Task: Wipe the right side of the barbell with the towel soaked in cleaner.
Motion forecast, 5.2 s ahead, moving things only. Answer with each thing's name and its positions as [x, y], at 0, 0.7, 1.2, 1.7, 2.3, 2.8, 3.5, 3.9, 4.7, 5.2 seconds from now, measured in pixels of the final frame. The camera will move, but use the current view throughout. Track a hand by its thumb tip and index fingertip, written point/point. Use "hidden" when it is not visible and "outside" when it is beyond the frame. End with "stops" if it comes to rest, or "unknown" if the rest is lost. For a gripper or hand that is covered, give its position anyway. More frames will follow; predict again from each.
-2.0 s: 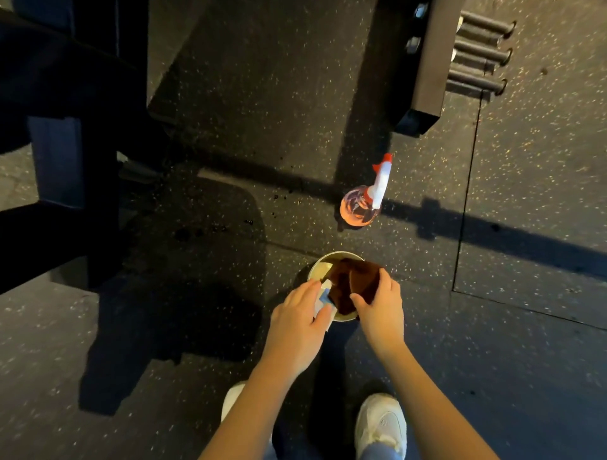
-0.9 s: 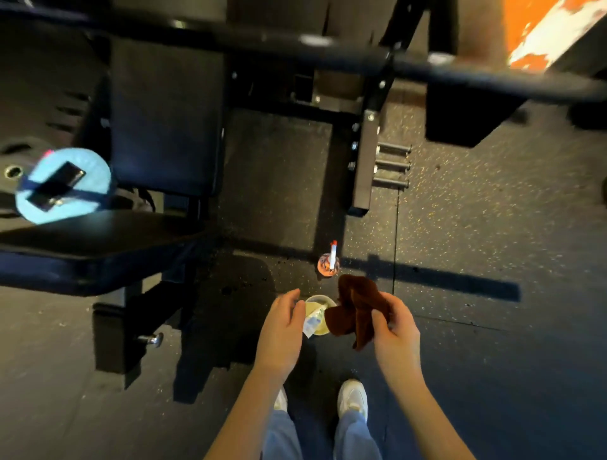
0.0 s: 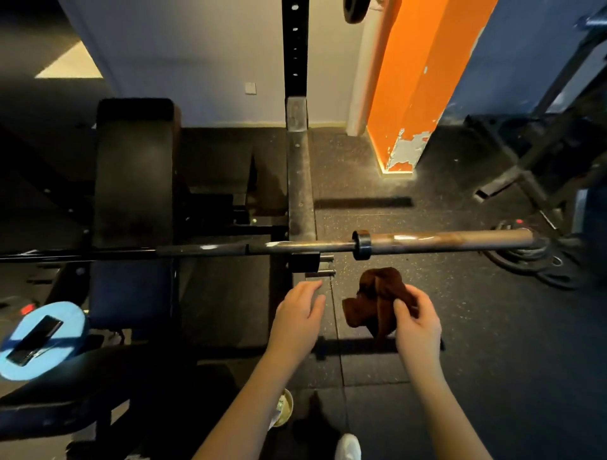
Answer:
brown towel: [377, 302] [395, 234] [379, 242] [388, 245] [397, 244] [392, 247] [406, 241] [416, 245] [437, 248] [454, 244]
left hand: [323, 293]/[325, 277] [368, 246]/[366, 228] [364, 243]/[363, 223] [364, 245]/[363, 226] [369, 243]/[364, 225] [374, 244]/[372, 229] [384, 240]/[381, 221] [397, 247]/[392, 223] [406, 239]/[403, 221] [407, 241]/[401, 224]
right hand: [397, 301]/[398, 283] [408, 226]/[407, 215] [379, 236]/[381, 232] [392, 239]/[388, 232] [394, 236]/[392, 233] [396, 244]/[396, 233] [405, 245]/[403, 234] [417, 250]/[417, 234] [445, 249]/[439, 234] [462, 245]/[458, 232]

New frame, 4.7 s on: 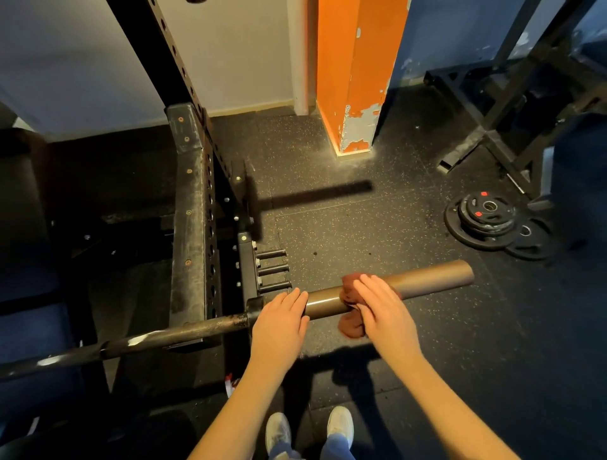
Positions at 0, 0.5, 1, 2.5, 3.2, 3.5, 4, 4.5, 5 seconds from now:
brown towel: [354, 305] [375, 298] [391, 292] [415, 281] [437, 272] [432, 274] [413, 285] [414, 289] [403, 286]
left hand: [310, 307]/[307, 277] [312, 308]/[307, 279] [322, 308]/[312, 283] [361, 302]/[360, 281] [360, 297]/[357, 274] [358, 297]/[354, 282] [353, 326]/[354, 300] [330, 330]/[333, 298] [332, 319]/[336, 298]
right hand: [364, 305]/[358, 284] [386, 296]/[381, 277] [399, 285]/[398, 275] [417, 284]/[407, 272] [427, 279]/[419, 269] [433, 277]/[423, 265] [421, 286]/[408, 272] [421, 282]/[406, 269] [412, 281]/[398, 271]

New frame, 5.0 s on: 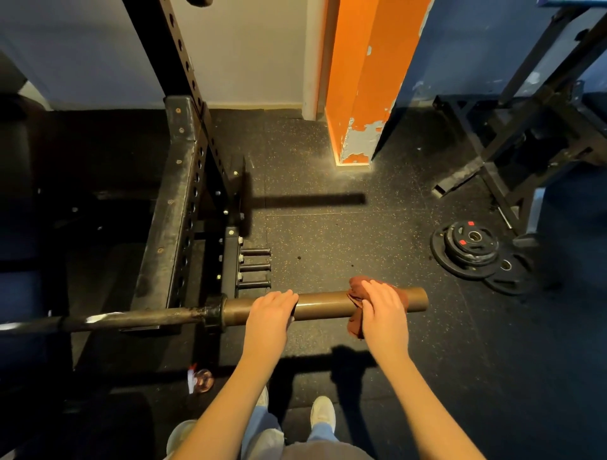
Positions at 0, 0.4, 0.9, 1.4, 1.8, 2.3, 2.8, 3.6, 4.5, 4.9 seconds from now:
brown towel: [360, 304] [342, 304] [303, 307] [298, 311] [288, 309] [261, 309] [249, 314] [248, 316] [261, 310] [271, 310]
left hand: [288, 325]/[295, 305] [285, 341]/[293, 305] [255, 342]/[266, 307] [248, 335]/[254, 304] [232, 316]/[230, 281] [229, 321]/[229, 280] [229, 332]/[228, 292] [224, 316]/[227, 286] [224, 327]/[225, 290] [233, 316]/[231, 285]
right hand: [369, 299]/[358, 287] [348, 298]/[340, 289] [305, 309]/[302, 294] [307, 305]/[302, 289] [297, 299]/[294, 286] [260, 302]/[260, 289] [251, 315]/[249, 298] [256, 314]/[252, 299] [266, 308]/[262, 295] [279, 308]/[271, 295]

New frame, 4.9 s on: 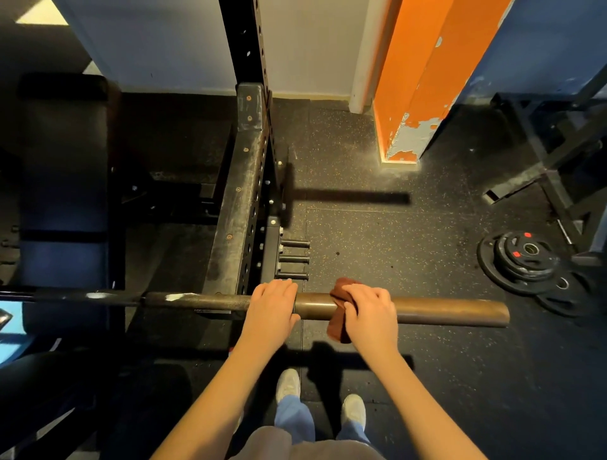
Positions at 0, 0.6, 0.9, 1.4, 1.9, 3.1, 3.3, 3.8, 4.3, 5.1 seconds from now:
brown towel: [340, 308] [357, 309] [366, 310] [387, 307] [393, 305] [450, 314] [468, 308] [460, 309] [468, 311] [437, 309]
left hand: [303, 310]/[302, 279] [313, 306]/[316, 291] [334, 311]/[335, 289] [340, 308]/[338, 286] [359, 311]/[359, 286] [391, 313]/[396, 287] [389, 311]/[396, 287] [385, 318]/[391, 299] [376, 344]/[388, 312] [370, 328]/[379, 304]
right hand: [348, 306]/[341, 292] [368, 308]/[364, 292] [375, 309]/[375, 297] [397, 301]/[394, 295] [394, 303]/[396, 299] [457, 315]/[458, 307] [475, 308]/[473, 301] [469, 312]/[464, 303] [481, 308]/[477, 298] [448, 302]/[441, 291]

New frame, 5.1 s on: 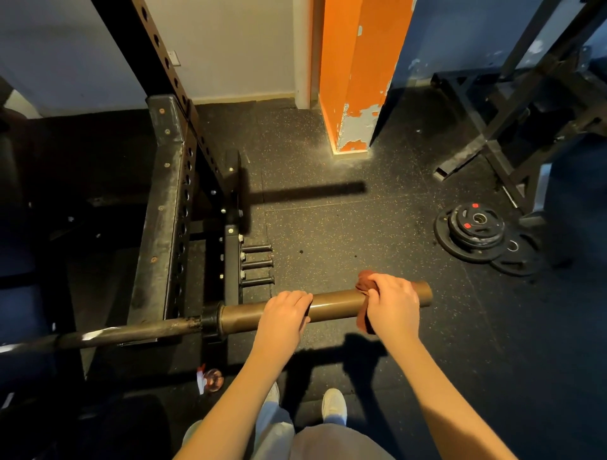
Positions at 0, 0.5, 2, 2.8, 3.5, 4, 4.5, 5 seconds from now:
brown towel: [366, 299] [318, 309] [257, 319] [262, 315] [271, 316] [307, 308] [328, 303] [357, 294]
left hand: [305, 329]/[310, 304] [273, 330]/[283, 310] [223, 330]/[221, 291] [224, 344]/[220, 305] [237, 321]/[239, 298] [257, 318]/[261, 297] [285, 312]/[289, 289] [307, 314]/[313, 286]
right hand: [374, 291]/[369, 280] [321, 306]/[312, 291] [266, 318]/[260, 299] [271, 310]/[269, 298] [281, 310]/[278, 300] [314, 312]/[312, 298] [333, 308]/[339, 304] [356, 306]/[360, 302]

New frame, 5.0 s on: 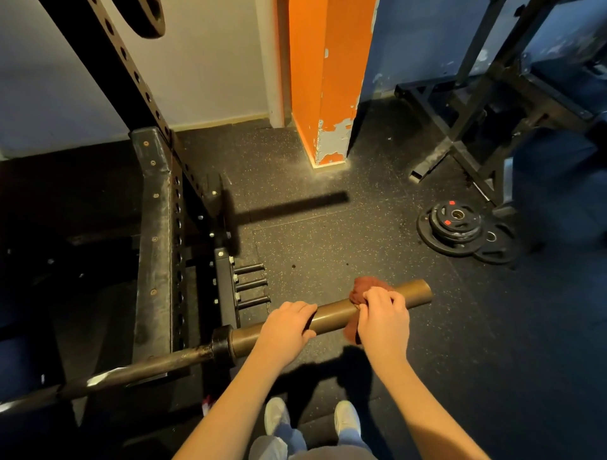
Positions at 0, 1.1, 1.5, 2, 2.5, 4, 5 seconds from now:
brown towel: [362, 301] [402, 292] [387, 293] [362, 310] [342, 314] [242, 337] [220, 342]
left hand: [316, 327]/[318, 299] [325, 326]/[327, 304] [320, 358]/[325, 321] [305, 347]/[311, 321] [263, 361]/[268, 333] [193, 363]/[191, 334] [184, 378]/[180, 348]
right hand: [362, 312]/[366, 308] [405, 295]/[401, 289] [389, 298]/[380, 293] [369, 307]/[361, 299] [351, 306]/[347, 296] [252, 325]/[245, 311] [218, 381]/[211, 351]

